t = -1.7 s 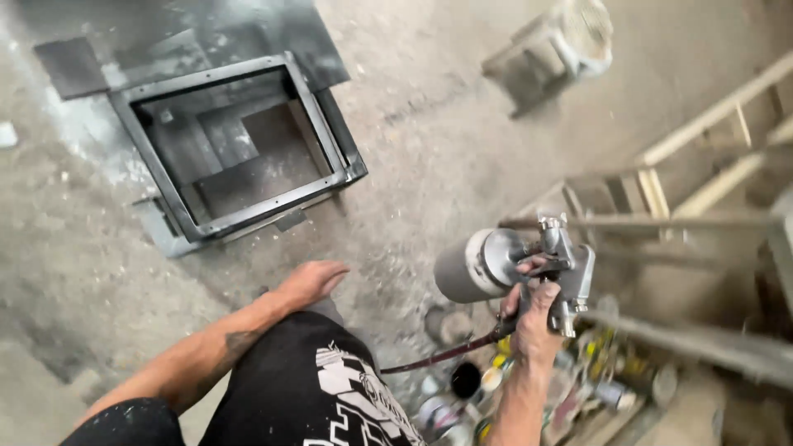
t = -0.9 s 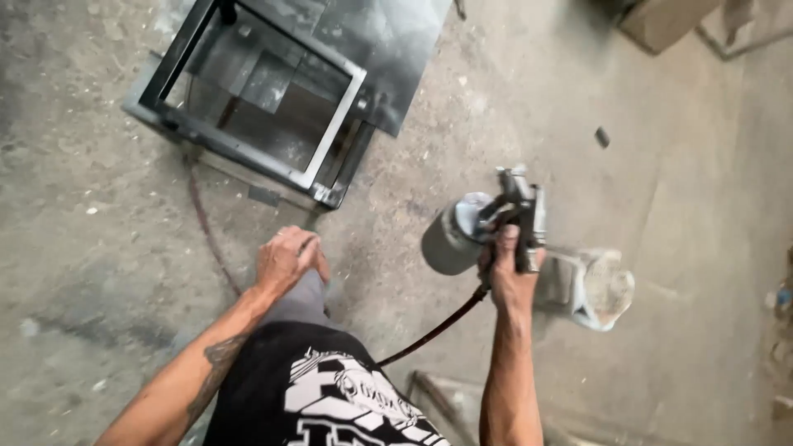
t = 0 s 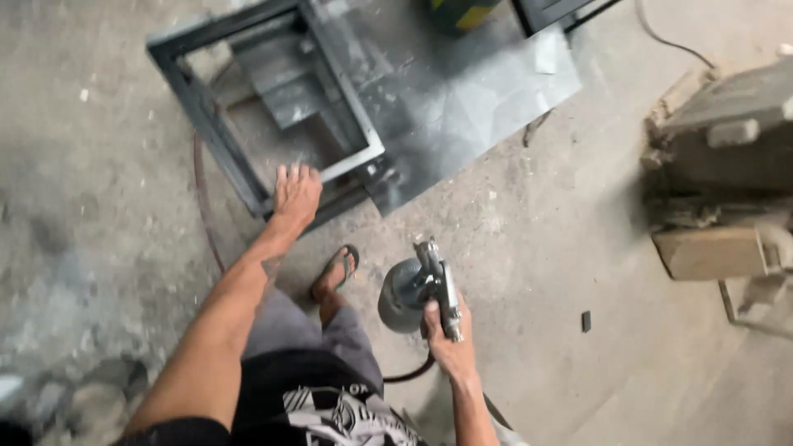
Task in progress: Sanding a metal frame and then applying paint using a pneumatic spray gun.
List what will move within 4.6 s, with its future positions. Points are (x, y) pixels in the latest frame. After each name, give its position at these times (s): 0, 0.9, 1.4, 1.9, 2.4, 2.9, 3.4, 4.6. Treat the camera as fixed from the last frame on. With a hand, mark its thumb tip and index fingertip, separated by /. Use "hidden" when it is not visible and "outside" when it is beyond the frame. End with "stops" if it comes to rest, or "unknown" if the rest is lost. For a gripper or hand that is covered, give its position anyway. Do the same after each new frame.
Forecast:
metal pneumatic spray gun with cup and hose: (421, 290) (357, 191) (320, 132) (315, 125) (335, 163) (323, 154) (361, 171) (427, 170)
black metal stool frame: (273, 118) (260, 80) (252, 64) (249, 61) (251, 66) (254, 65) (250, 63) (257, 60)
left hand: (311, 183)/(313, 181) (235, 25)/(235, 26) outside outside outside outside outside (228, 49)/(223, 41)
right hand: (430, 301)/(428, 292) (354, 189)/(353, 184) (301, 102)/(311, 119) (294, 87)/(307, 110) (313, 113)/(323, 140) (301, 119)/(312, 141) (352, 153)/(351, 148) (428, 174)/(436, 164)

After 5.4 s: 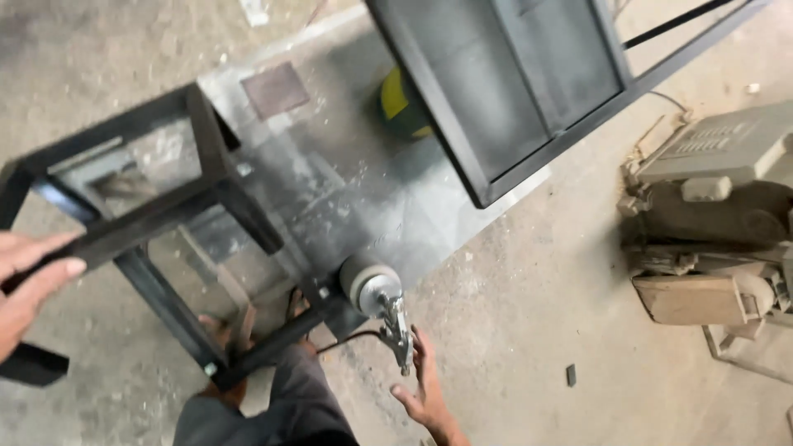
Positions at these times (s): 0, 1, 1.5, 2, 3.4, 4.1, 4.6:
metal pneumatic spray gun with cup and hose: (382, 304) (382, 304) (382, 304) (382, 304) (229, 341) (200, 382) (215, 343)
black metal stool frame: (167, 235) (154, 234) (147, 229) (147, 232) (128, 262) (123, 253) (130, 260)
dark square sanding pad: (275, 90) (275, 90) (275, 88) (348, 60) stops
left hand: (73, 262)/(74, 235) (87, 261)/(90, 235) (74, 275)/(81, 242) (92, 275)/(98, 251) (21, 187)/(24, 161) (11, 166)/(12, 152) (24, 173)/(30, 155)
right hand: (394, 388)/(418, 332) (335, 183)/(331, 163) (270, 128)/(255, 102) (358, 169)/(352, 163) (217, 387)/(227, 351) (201, 431)/(200, 421) (181, 377)/(208, 353)

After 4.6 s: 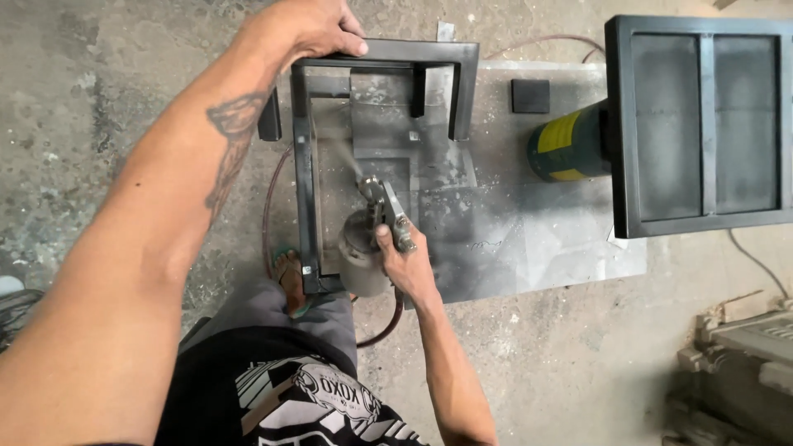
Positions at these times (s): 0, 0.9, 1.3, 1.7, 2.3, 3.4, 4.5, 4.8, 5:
metal pneumatic spray gun with cup and hose: (375, 233) (366, 241) (363, 274) (371, 306) (362, 306) (360, 339) (404, 360) (378, 361) (387, 358)
black metal stool frame: (365, 142) (364, 143) (362, 146) (356, 135) (354, 135) (353, 127) (364, 148) (370, 156) (370, 157)
right hand: (378, 229)/(377, 233) (363, 243)/(370, 212) (356, 281)/(360, 267) (357, 330)/(365, 316) (342, 322)/(347, 321) (348, 365)/(359, 343) (408, 402)/(399, 380) (384, 387)/(378, 392) (385, 396)/(381, 382)

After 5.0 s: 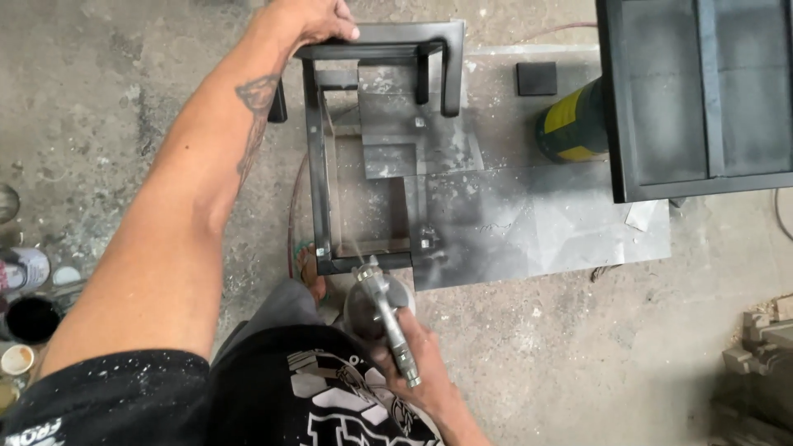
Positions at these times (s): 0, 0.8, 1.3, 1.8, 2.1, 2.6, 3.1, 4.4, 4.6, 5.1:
metal pneumatic spray gun with cup and hose: (380, 312) (392, 322) (380, 307) (383, 299) (387, 274) (414, 241) (421, 261) (408, 196) (416, 212) (425, 241)
left hand: (357, 39)/(354, 34) (357, 58)/(356, 54) (355, 47)/(352, 40) (355, 50)/(353, 43) (357, 58)/(354, 51) (358, 66)/(356, 59) stops
right hand: (376, 343)/(372, 329) (390, 350)/(386, 328) (383, 333)/(378, 322) (385, 330)/(377, 305) (408, 305)/(387, 298) (445, 257)/(420, 255) (445, 262)/(426, 266) (415, 163)/(417, 195) (426, 194)/(427, 228) (443, 250)/(425, 259)

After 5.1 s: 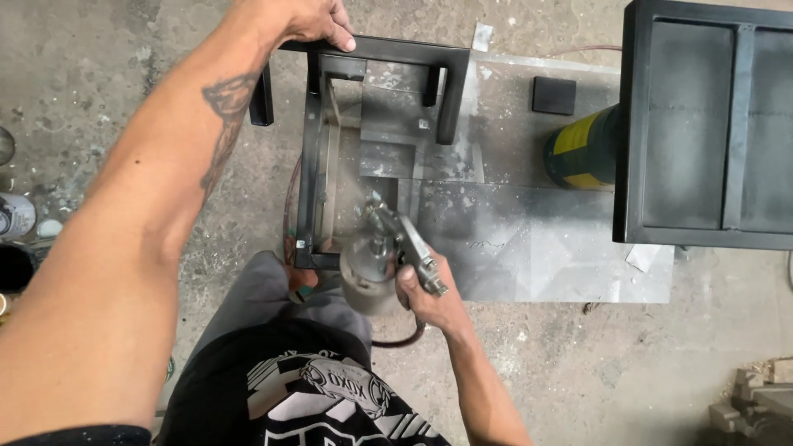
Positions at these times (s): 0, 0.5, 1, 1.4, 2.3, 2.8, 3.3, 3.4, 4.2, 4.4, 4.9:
metal pneumatic spray gun with cup and hose: (384, 254) (328, 300) (246, 257) (253, 327) (301, 435) (308, 444) (318, 439) (318, 439) outside outside outside
black metal stool frame: (362, 139) (367, 134) (375, 132) (374, 128) (359, 149) (355, 137) (353, 140) (361, 172) stops
left hand: (351, 49)/(351, 42) (352, 48)/(353, 41) (351, 67)/(348, 59) (360, 95)/(363, 81) (338, 224)/(333, 210) (341, 229)/(336, 216) (293, 241)/(292, 232) (263, 243)/(259, 238) (148, 322)/(137, 332) (156, 356)/(158, 354) outside
right hand: (398, 268)/(383, 273) (312, 316)/(331, 296) (225, 255)/(248, 258) (239, 327)/(272, 330) (298, 436)/(309, 426) outside/(315, 431) (310, 445)/(319, 438) (313, 445)/(322, 435) outside outside outside

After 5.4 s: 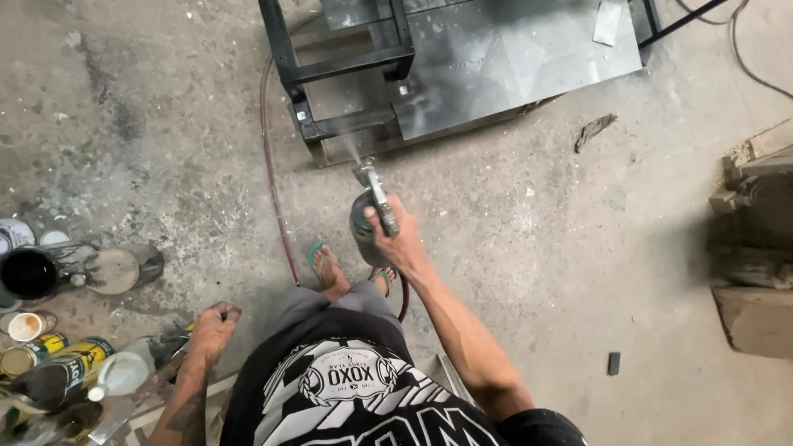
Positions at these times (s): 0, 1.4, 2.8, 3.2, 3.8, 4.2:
metal pneumatic spray gun with cup and hose: (374, 216) (402, 193) (340, 210) (383, 202) (545, 84) (587, 43)
left hand: (237, 312)/(240, 317) (234, 286)/(231, 284) (232, 292)/(233, 298) (248, 276)/(253, 282) (344, 230)/(344, 234) (418, 192)/(412, 194)
right hand: (362, 215)/(372, 215) (399, 172)/(404, 185) (309, 213)/(328, 210) (370, 206)/(381, 200) (553, 76)/(561, 101) (591, 33)/(583, 52)

